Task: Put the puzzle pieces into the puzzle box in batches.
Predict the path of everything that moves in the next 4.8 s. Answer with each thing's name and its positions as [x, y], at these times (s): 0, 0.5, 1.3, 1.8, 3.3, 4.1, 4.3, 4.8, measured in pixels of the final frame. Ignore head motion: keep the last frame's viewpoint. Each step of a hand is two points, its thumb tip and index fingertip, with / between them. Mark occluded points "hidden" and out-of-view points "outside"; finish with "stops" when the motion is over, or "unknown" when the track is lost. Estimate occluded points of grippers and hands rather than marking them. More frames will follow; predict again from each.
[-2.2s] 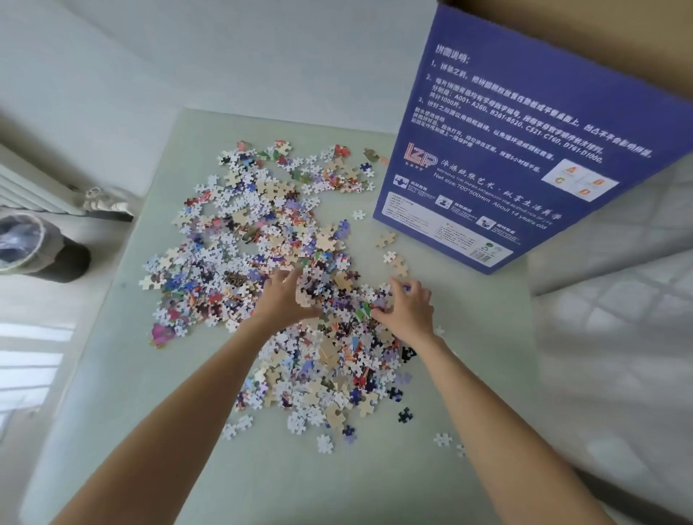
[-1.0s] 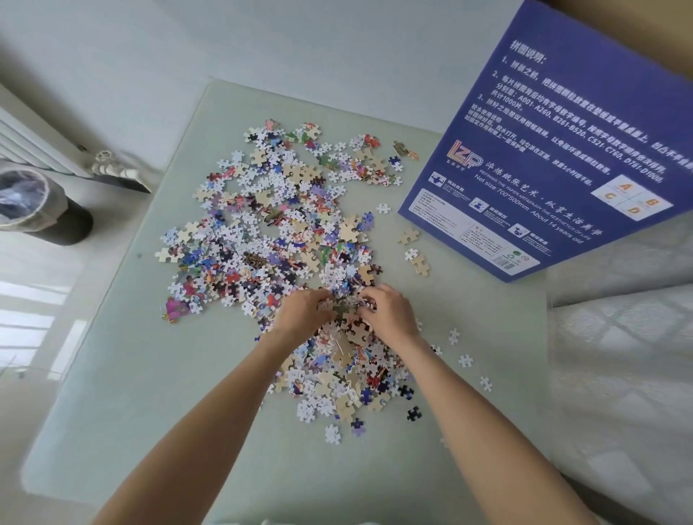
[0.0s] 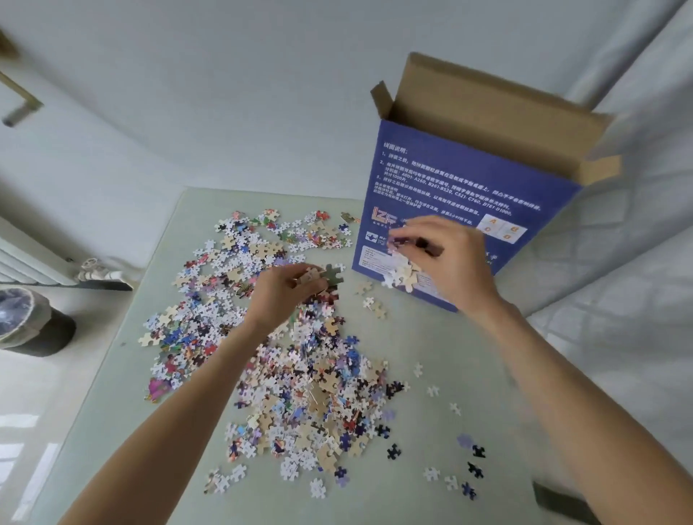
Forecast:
blue puzzle box: [466, 195] [466, 195] [448, 192] [448, 195] [446, 202] [476, 217] [479, 209] [479, 209]
handful of puzzle pieces: [319, 277] [454, 58] [442, 101] [451, 81] hidden hidden hidden hidden
handful of puzzle pieces: [406, 263] [505, 107] [511, 131] [511, 103] hidden hidden hidden hidden
left hand: [323, 284]/[322, 275] [461, 60]/[462, 45] [447, 106]/[448, 97] [456, 83]/[457, 76] [431, 127]/[440, 115] [456, 151]/[469, 135] [458, 156]/[475, 129] [454, 175]/[463, 161]
right hand: [397, 247]/[395, 230] [506, 93]/[506, 77] [504, 118]/[501, 107] [509, 82]/[507, 73] [482, 126]/[487, 121] [530, 178]/[535, 149] [531, 177]/[533, 152] [510, 205]/[500, 193]

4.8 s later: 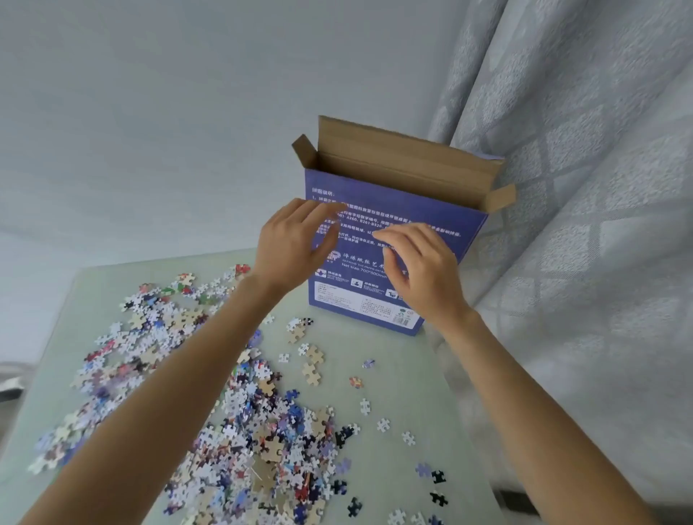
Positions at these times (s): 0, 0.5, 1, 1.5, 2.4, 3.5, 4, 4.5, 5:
handful of puzzle pieces: hidden hidden [229, 436] [246, 454] [214, 451] [360, 144] hidden hidden hidden
handful of puzzle pieces: hidden hidden [262, 418] [274, 432] [285, 421] [423, 147] [407, 169] hidden hidden
left hand: [335, 220]/[340, 205] [242, 402]/[220, 371] [249, 450]/[223, 401] [260, 473]/[245, 424] [224, 457]/[222, 437] [373, 145]/[373, 131] [363, 170]/[368, 169] [354, 184]/[356, 174] [271, 274]/[277, 266]
right hand: [391, 239]/[381, 229] [352, 389]/[375, 367] [254, 425]/[262, 384] [266, 454]/[275, 416] [277, 427]/[281, 403] [410, 156]/[416, 145] [399, 174]/[404, 155] [385, 165]/[388, 168] [329, 294]/[323, 287]

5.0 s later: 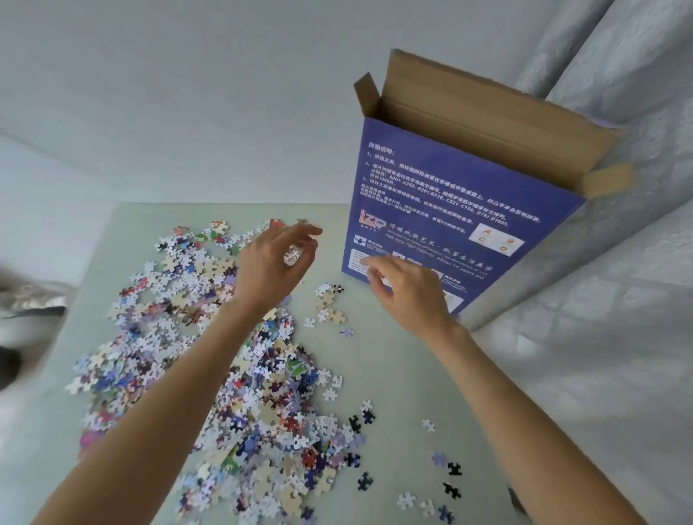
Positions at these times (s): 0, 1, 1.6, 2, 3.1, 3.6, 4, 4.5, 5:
handful of puzzle pieces: hidden [262, 382] [247, 386] [237, 381] [447, 95] [441, 121] hidden hidden hidden
handful of puzzle pieces: hidden [284, 377] [283, 379] [295, 369] [506, 124] [502, 155] hidden hidden hidden
left hand: [311, 239]/[318, 230] [268, 401]/[263, 357] [252, 387]/[250, 378] [245, 383]/[239, 382] [457, 104]/[460, 79] [445, 124]/[428, 113] [440, 119]/[445, 118] [243, 313]/[248, 296] [219, 378]/[202, 352]
right hand: [371, 269]/[365, 260] [278, 400]/[279, 356] [277, 390]/[285, 366] [292, 378]/[302, 379] [492, 136]/[504, 135] [500, 141]/[492, 142] [496, 134]/[487, 130] [340, 306]/[329, 294] [265, 344]/[274, 312]

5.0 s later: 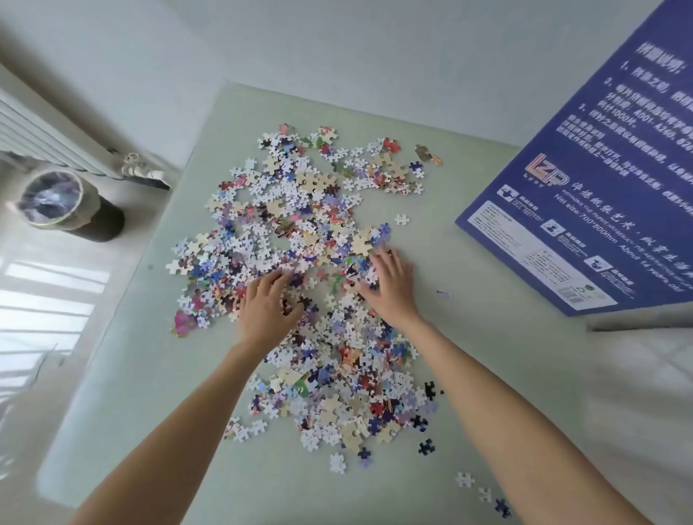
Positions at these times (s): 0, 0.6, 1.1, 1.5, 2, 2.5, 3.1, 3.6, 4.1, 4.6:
handful of puzzle pieces: hidden [308, 345] [305, 351] [301, 356] [283, 349] [322, 311] outside outside outside hidden
handful of puzzle pieces: hidden [344, 346] [344, 352] [329, 355] [348, 350] [460, 327] outside outside hidden hidden
left hand: [303, 301]/[291, 270] [320, 374]/[299, 310] [317, 370]/[308, 331] [312, 367]/[309, 342] [295, 355]/[292, 338] [330, 322]/[334, 307] outside outside outside outside
right hand: [355, 280]/[369, 248] [332, 369]/[348, 309] [335, 369]/[346, 339] [322, 369]/[323, 336] [343, 355]/[345, 335] [443, 339]/[442, 308] outside outside outside outside

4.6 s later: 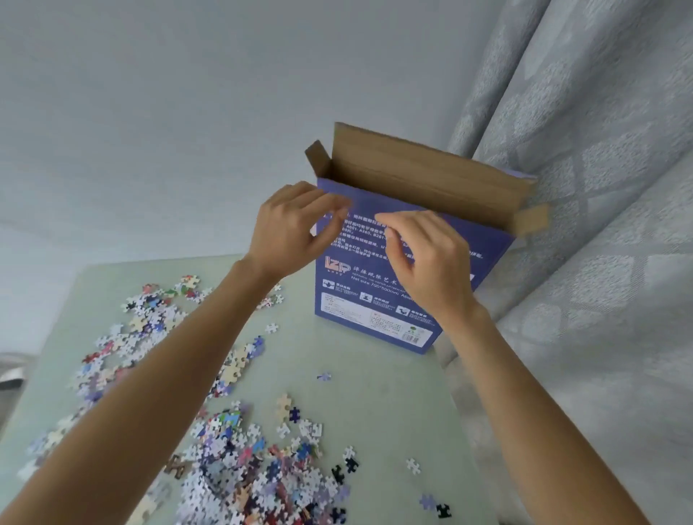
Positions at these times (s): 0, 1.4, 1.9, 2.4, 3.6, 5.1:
handful of puzzle pieces: hidden outside outside [196, 510] [310, 226] hidden
handful of puzzle pieces: hidden [254, 515] [248, 507] [271, 493] [423, 165] hidden
left hand: [341, 204]/[342, 205] outside/[217, 504] outside/[212, 507] [196, 515]/[193, 489] [302, 225]/[305, 204] [363, 186]/[371, 181]
right hand: [393, 222]/[383, 215] outside/[249, 484] [242, 523]/[238, 492] [269, 501]/[266, 478] [414, 158]/[412, 147] [402, 208]/[394, 206]

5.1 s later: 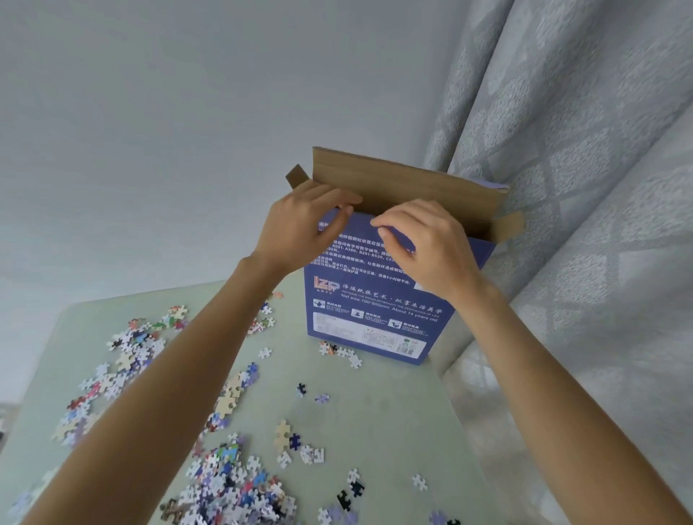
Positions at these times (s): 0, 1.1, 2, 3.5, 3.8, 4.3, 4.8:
handful of puzzle pieces: hidden hidden outside [205, 484] [257, 282] [371, 181] [358, 200]
handful of puzzle pieces: hidden hidden outside [281, 462] [362, 270] [428, 189] [416, 210]
left hand: [346, 205]/[354, 198] outside outside/[231, 522] [215, 486]/[220, 474] [267, 289]/[268, 282] [379, 184]/[388, 168] [352, 200]/[360, 193]
right hand: [385, 223]/[377, 222] outside/[311, 487] outside/[241, 505] [272, 471]/[277, 444] [354, 271]/[359, 253] [430, 194]/[430, 174] [414, 212]/[412, 193]

